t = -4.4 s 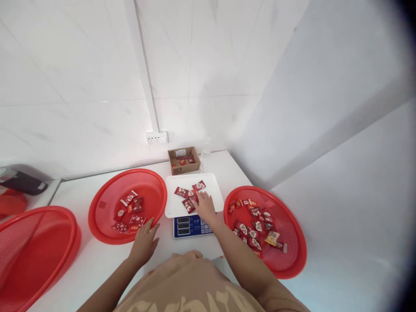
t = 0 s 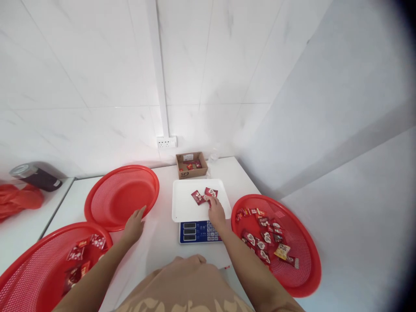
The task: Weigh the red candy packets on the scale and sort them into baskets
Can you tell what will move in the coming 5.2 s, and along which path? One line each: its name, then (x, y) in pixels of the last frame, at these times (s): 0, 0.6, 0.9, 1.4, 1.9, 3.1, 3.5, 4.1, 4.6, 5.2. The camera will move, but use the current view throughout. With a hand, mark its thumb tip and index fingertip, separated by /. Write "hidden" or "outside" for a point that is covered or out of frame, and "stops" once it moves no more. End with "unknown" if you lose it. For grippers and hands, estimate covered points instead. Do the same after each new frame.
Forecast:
red plastic basket: (122, 197) (140, 206) stops
pair of red candy packets: (213, 205) (161, 198) (141, 208) (141, 208) (141, 208) hidden hidden hidden hidden hidden
small bunch of red candy packets: (200, 198) (200, 198) (201, 199) (203, 196) (156, 208) (140, 212) stops
handful of small red candies: hidden hidden hidden hidden hidden (255, 211) (258, 217) (244, 213) (243, 224) (261, 212)
left hand: (141, 219)/(145, 207) (128, 242)/(145, 235) (146, 241)/(147, 237) (155, 238)/(155, 232) (161, 239)/(162, 225) (168, 226)/(165, 216) (213, 237)/(218, 227) (239, 242)/(244, 236) (237, 245)/(243, 237) (203, 233)/(204, 228)
right hand: (213, 208)/(207, 196) (171, 191)/(176, 176) (195, 203)/(198, 192) (204, 201)/(203, 194) (173, 191)/(176, 181) (263, 222)/(267, 216) (258, 224)/(259, 217) (239, 214)/(240, 206) (246, 230)/(240, 223) (262, 205)/(261, 205)

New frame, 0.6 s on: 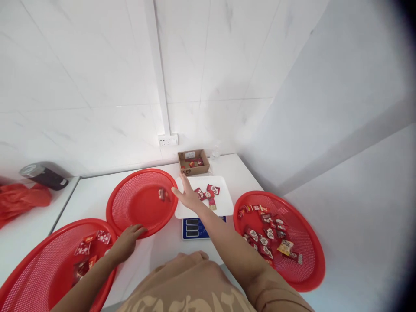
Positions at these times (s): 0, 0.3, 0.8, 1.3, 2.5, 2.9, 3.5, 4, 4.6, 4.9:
pair of red candy packets: (163, 195) (144, 205) (144, 205) (144, 205) hidden hidden hidden hidden hidden hidden
small bunch of red candy packets: (206, 197) (203, 196) (205, 193) (159, 205) (143, 209) stops
handful of small red candies: hidden hidden hidden hidden (257, 207) (261, 214) (246, 210) (245, 220) (263, 208) (218, 196)
left hand: (132, 238)/(149, 231) (150, 237)/(151, 233) (158, 234)/(158, 229) (164, 235)/(165, 222) (171, 223)/(168, 212) (215, 233)/(220, 223) (241, 238)/(246, 232) (239, 240)/(245, 233) (205, 229)/(207, 224) (202, 231)/(204, 226)
right hand: (173, 188)/(178, 173) (197, 200)/(200, 189) (206, 198)/(205, 191) (175, 188)/(178, 178) (266, 218)/(269, 212) (261, 220)/(262, 213) (241, 211)/(243, 203) (248, 226)/(242, 219) (264, 201)/(264, 202) (223, 190)/(223, 185)

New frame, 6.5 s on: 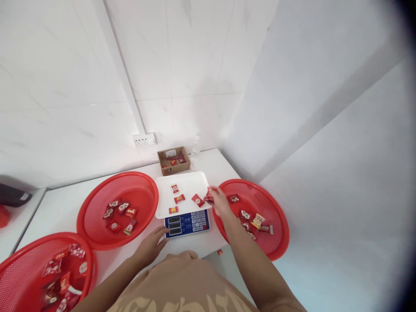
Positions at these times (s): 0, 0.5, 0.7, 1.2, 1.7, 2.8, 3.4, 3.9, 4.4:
handful of small red candies: (179, 198) (179, 198) (179, 198) (179, 198) (179, 198) (177, 202) (181, 195) (189, 196) (188, 196)
handful of red candy packets: (209, 197) (178, 188) stops
few red candy packets: hidden (198, 200) (197, 199) (178, 208) (169, 232) (158, 229) (156, 231) (155, 233) (157, 235)
left hand: (167, 238)/(172, 232) (158, 240)/(163, 232) (155, 234)/(159, 227) (162, 217)/(170, 218) (171, 223)/(173, 220) (158, 220)/(160, 221) (156, 220)/(157, 221) (157, 222)/(158, 225) (161, 222)/(162, 227)
right hand: (209, 188)/(210, 188) (196, 191)/(197, 187) (195, 193)/(195, 188) (177, 205)/(177, 200) (166, 240)/(162, 212) (179, 211)/(170, 207) (184, 204)/(178, 198) (186, 203)/(184, 195) (179, 209)/(180, 201)

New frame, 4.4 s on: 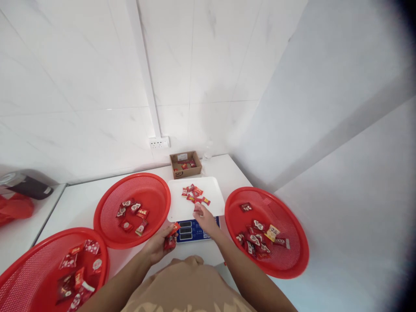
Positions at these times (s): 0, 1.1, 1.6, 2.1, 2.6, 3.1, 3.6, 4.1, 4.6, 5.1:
red plastic basket: (52, 276) (52, 276) (41, 280) (35, 252) (39, 246) stops
red plastic basket: (133, 211) (133, 211) (133, 211) (131, 222) (131, 221) (131, 204) (129, 207) (134, 208) stops
few red candy packets: (171, 238) (197, 241) (195, 242) (198, 244) (197, 247) (196, 247) (196, 247) (195, 246) (206, 242) (220, 237)
left hand: (175, 225)/(175, 230) (154, 228)/(152, 217) (115, 233)/(109, 220) (103, 226)/(107, 212) (159, 249)/(159, 232) (140, 218)/(138, 209) (136, 237)/(147, 222) (156, 234)/(156, 219) (188, 207)/(188, 191) (194, 200)/(201, 190)
right hand: (192, 213)/(193, 205) (195, 225)/(193, 229) (193, 225)/(190, 228) (196, 227)/(193, 230) (194, 229)/(193, 231) (194, 230)/(192, 232) (194, 230)/(193, 233) (193, 230)/(193, 233) (204, 227)/(203, 228) (217, 224)/(214, 224)

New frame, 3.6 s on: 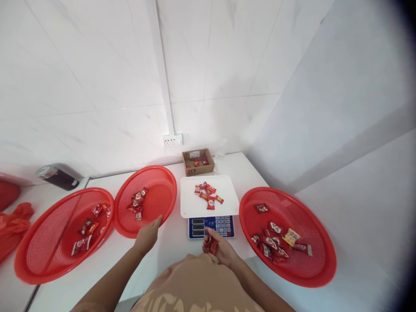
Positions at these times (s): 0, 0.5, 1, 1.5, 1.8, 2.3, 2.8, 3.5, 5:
red plastic basket: (145, 201) (153, 198) stops
handful of small red candies: (213, 199) (213, 199) (213, 199) (213, 199) (213, 199) (213, 199) (213, 199) (213, 199) (171, 210)
handful of red candy packets: (205, 189) (205, 189) (205, 189) (210, 187) (207, 188) (189, 186) (184, 192) (174, 203) (174, 203)
few red candy packets: (211, 244) (209, 243) (221, 240) (236, 236) (236, 235) (226, 238) (224, 242) (226, 241) (220, 249)
left hand: (151, 230)/(161, 217) (170, 228)/(170, 214) (201, 205)/(201, 188) (207, 198)/(214, 188) (205, 193)/(209, 191) (188, 188)/(190, 184) unknown
right hand: (208, 228)/(206, 230) (207, 227)/(206, 230) (218, 226)/(217, 226) (232, 223)/(228, 223) (231, 222)/(228, 223) (221, 224)/(219, 224) (219, 228)/(218, 228) (222, 226)/(221, 229) (215, 235)/(215, 235)

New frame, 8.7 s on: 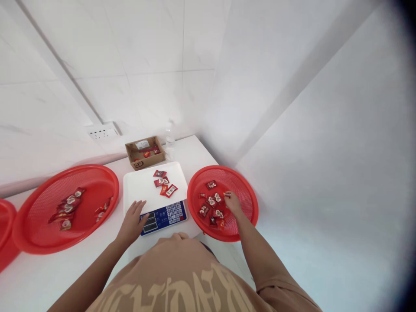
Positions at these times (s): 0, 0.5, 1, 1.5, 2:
bunch of red and yellow candy packets: (228, 198) (215, 201) (188, 186) (166, 189) (165, 189)
right hand: (224, 197)/(223, 193) (212, 201)/(210, 196) (185, 183)/(187, 182) (159, 188)/(161, 180) (164, 186)/(165, 178)

